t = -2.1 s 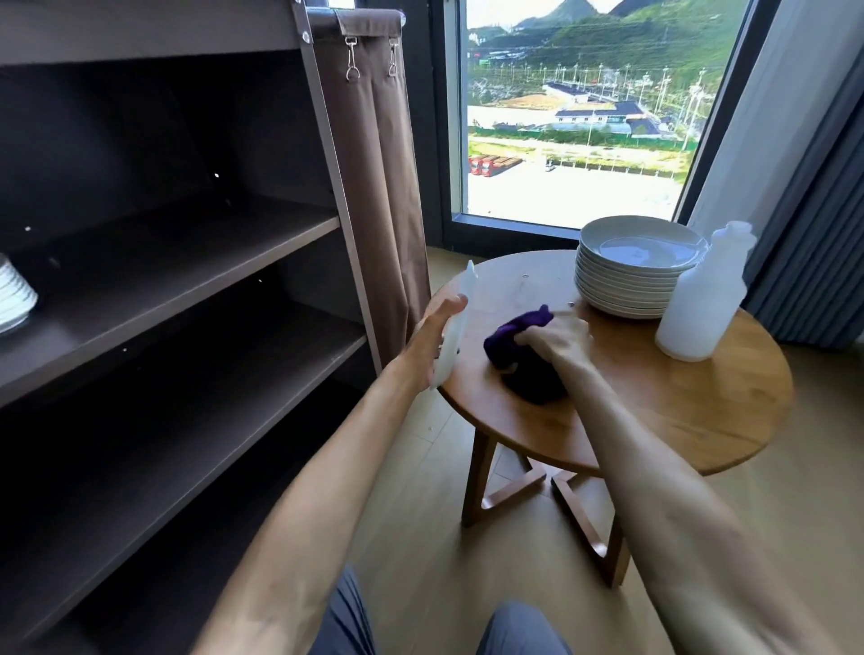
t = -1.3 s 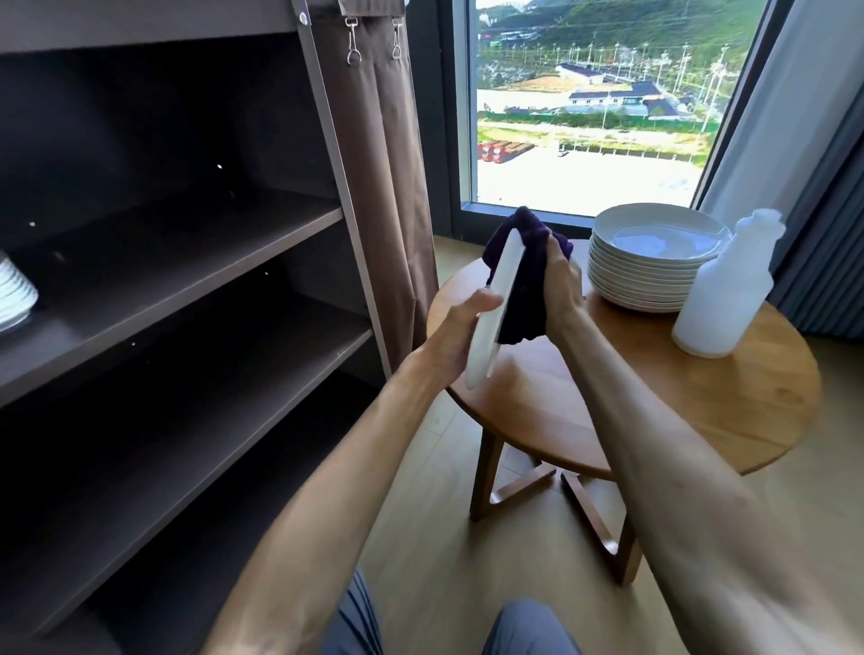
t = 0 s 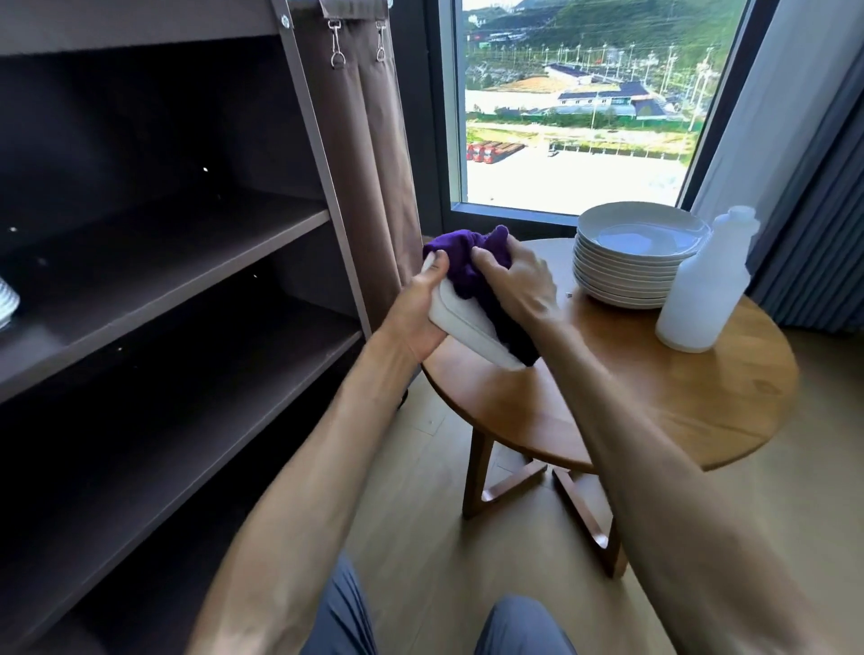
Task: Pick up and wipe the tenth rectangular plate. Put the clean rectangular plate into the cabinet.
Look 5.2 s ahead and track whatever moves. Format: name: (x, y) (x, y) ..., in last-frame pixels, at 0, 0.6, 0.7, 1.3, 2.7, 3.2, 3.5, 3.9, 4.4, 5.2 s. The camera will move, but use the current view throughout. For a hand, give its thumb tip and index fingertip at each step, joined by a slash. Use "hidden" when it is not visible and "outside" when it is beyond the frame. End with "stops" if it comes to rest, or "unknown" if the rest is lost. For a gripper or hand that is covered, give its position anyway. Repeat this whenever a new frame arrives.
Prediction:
white rectangular plate: (473, 317) (469, 265) (471, 276) (475, 306) (478, 317) (437, 292) (456, 303) (439, 299) (368, 268) outside
purple cloth: (483, 281) (534, 288) (530, 284) (535, 309) (473, 307) (478, 332) (466, 297) (494, 367) (582, 357) (582, 357)
left hand: (441, 257)/(469, 257) (469, 272)/(464, 245) (475, 273)/(470, 256) (469, 309)/(472, 276) (437, 244)/(475, 253) (412, 245)/(449, 259) (430, 242)/(454, 247) (425, 249)/(439, 261) (315, 223)/(329, 231) outside
right hand: (476, 251)/(480, 262) (538, 256)/(544, 264) (535, 243)/(535, 255) (506, 236)/(509, 279) (461, 267)/(451, 246) (469, 286)/(471, 281) (435, 242)/(431, 239) (482, 327)/(482, 319) (415, 294)/(434, 286) (71, 200)/(108, 206)

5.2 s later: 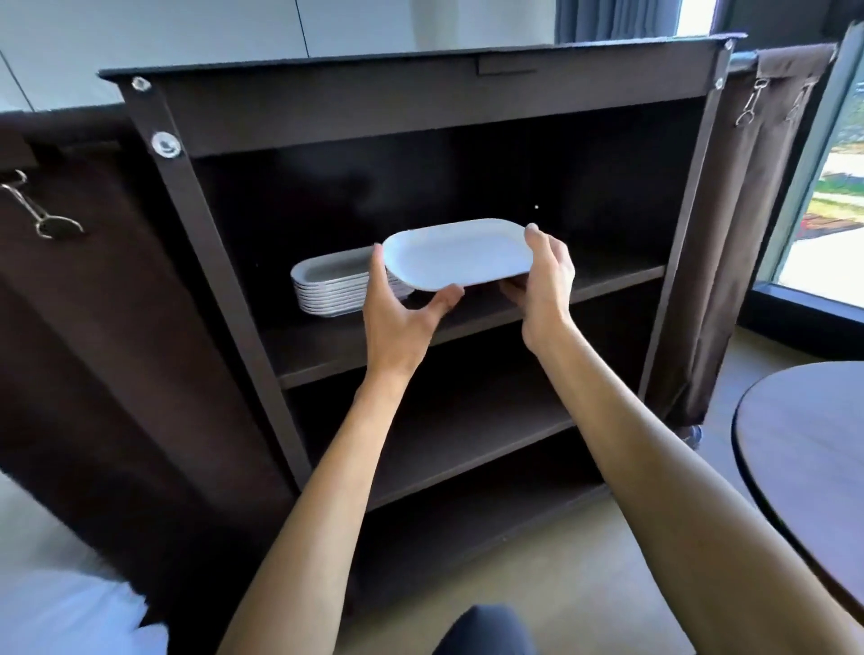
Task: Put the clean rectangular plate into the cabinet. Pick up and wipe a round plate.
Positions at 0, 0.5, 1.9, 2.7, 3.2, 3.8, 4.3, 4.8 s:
white rectangular plate: (459, 253) (379, 249) (357, 257) stops
left hand: (459, 286)/(388, 246) (365, 261)/(292, 238) (786, 465)/(779, 486) outside outside outside outside outside
right hand: (525, 225)/(526, 231) (411, 227)/(431, 224) outside outside outside outside outside outside

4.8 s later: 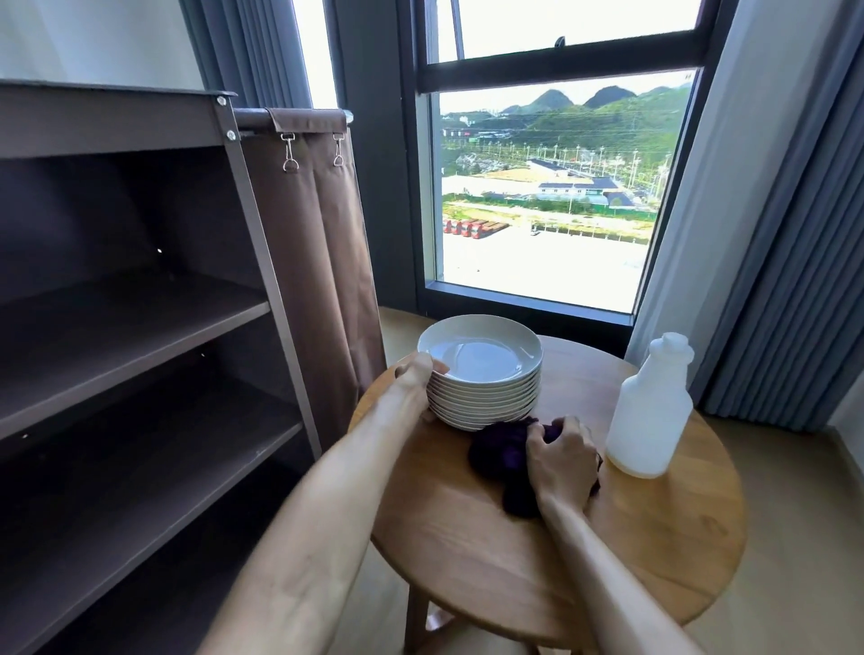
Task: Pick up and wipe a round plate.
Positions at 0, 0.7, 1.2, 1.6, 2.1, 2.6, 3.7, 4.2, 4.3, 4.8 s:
purple cloth: (520, 462) (522, 463) (528, 469) (529, 428) (387, 405) (384, 404) (420, 420) (465, 439) (474, 432) (411, 430)
stack of white round plates: (482, 382) (447, 396) stops
white round plate: (479, 350) (475, 343) (444, 324) (386, 400) (392, 420) (387, 405) (420, 419) (398, 440) (407, 463) (415, 435)
left hand: (446, 372)/(446, 375) (427, 343)/(427, 341) (379, 325)/(403, 327) (309, 399)/(351, 396) (312, 403)/(353, 392) (294, 374)/(344, 379) (353, 387)/(380, 392) (329, 414)/(359, 408) (343, 425)/(370, 416) (343, 399)/(376, 396)
right hand: (541, 426)/(550, 432) (537, 431)/(542, 440) (528, 426)/(535, 434) (560, 393)/(561, 394) (331, 395)/(336, 369) (310, 418)/(316, 403) (352, 421)/(355, 415) (427, 447)/(440, 443) (435, 435)/(447, 425) (352, 431)/(354, 425)

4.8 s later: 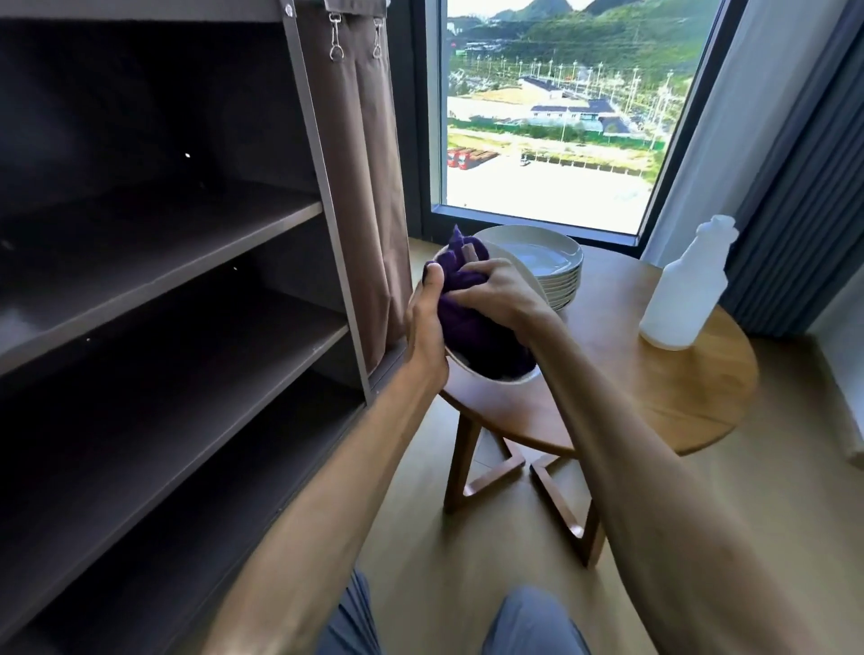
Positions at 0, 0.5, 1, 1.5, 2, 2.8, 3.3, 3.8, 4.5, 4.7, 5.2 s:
purple cloth: (475, 313) (513, 328) (468, 308) (530, 315) (540, 330) (523, 311) (520, 328) (518, 327) (533, 325) (534, 302) (545, 308)
white round plate: (490, 309) (469, 331) (482, 310) (450, 304) (444, 298) (465, 276) (482, 279) (475, 268) (483, 293) (475, 312) (484, 284)
left hand: (443, 269)/(459, 273) (435, 294)/(440, 286) (430, 266)/(453, 271) (402, 273)/(414, 270) (398, 279)/(415, 285) (419, 277)/(432, 256) (433, 282)/(431, 249) (447, 306)/(448, 285) (435, 284)/(435, 246) (442, 279)/(457, 239) (451, 318)/(451, 266)
right hand: (452, 295)/(450, 292) (497, 316)/(505, 308) (441, 299)/(439, 293) (530, 285)/(545, 276) (522, 242)/(535, 259) (501, 287)/(511, 283) (506, 291)/(521, 303) (498, 283)/(504, 294) (510, 298)/(519, 302) (508, 294)/(515, 290) (524, 281)/(533, 287)

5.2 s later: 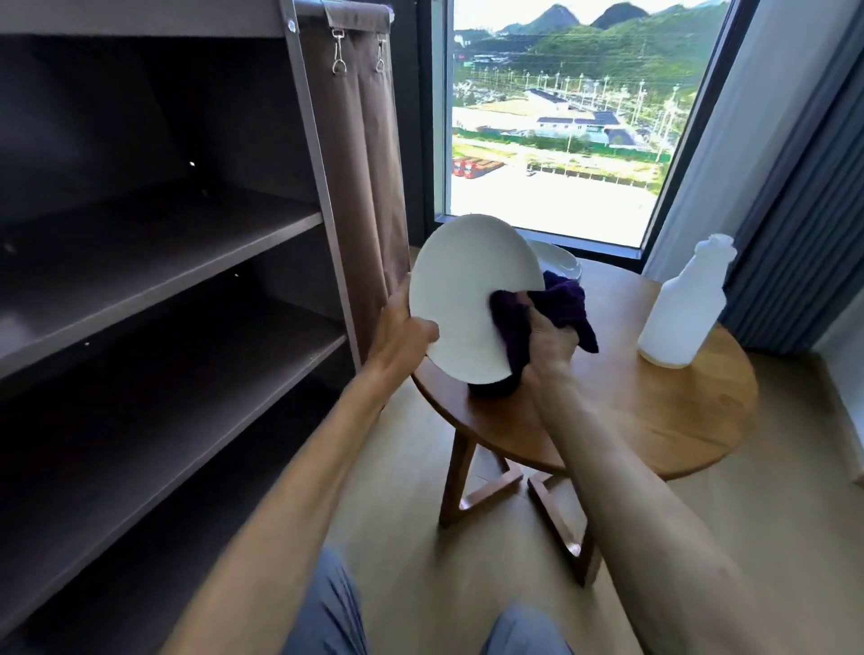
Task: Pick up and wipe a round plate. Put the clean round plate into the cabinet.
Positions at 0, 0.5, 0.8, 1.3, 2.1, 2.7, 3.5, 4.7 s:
purple cloth: (537, 324) (527, 335) (565, 318) (578, 245) (550, 267) (536, 334) (576, 365) (576, 365)
white round plate: (477, 298) (488, 275) (496, 317) (512, 329) (476, 335) (476, 275) (473, 274) (135, 237)
left hand: (442, 333)/(443, 281) (454, 305)/(422, 263) (448, 294)/(454, 246) (486, 356)/(494, 335) (535, 308)/(504, 303) (431, 245)/(431, 261) (492, 300)/(468, 304) (73, 260)/outside
right hand: (518, 296)/(527, 302) (515, 296)/(519, 313) (533, 289)/(558, 302) (605, 240)/(554, 228) (537, 235)/(529, 239) (557, 298)/(538, 298) (536, 237)/(532, 261) (114, 187)/(143, 204)

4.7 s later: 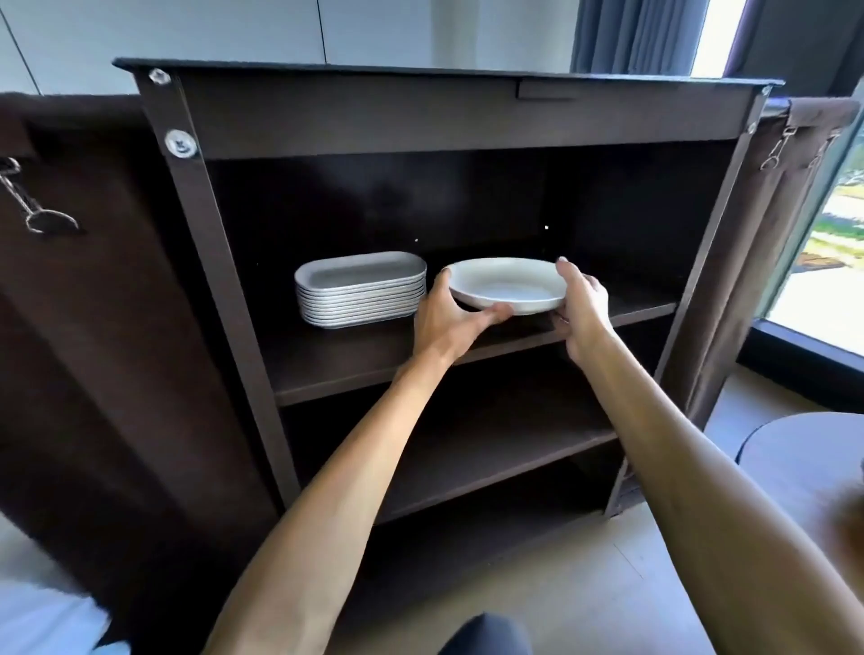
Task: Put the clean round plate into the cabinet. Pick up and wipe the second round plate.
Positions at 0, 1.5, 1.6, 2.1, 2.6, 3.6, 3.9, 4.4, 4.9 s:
white round plate: (506, 284) (472, 289) stops
left hand: (511, 307)/(456, 270) outside outside outside outside outside outside outside outside
right hand: (555, 257)/(555, 270) outside outside outside outside outside outside outside outside

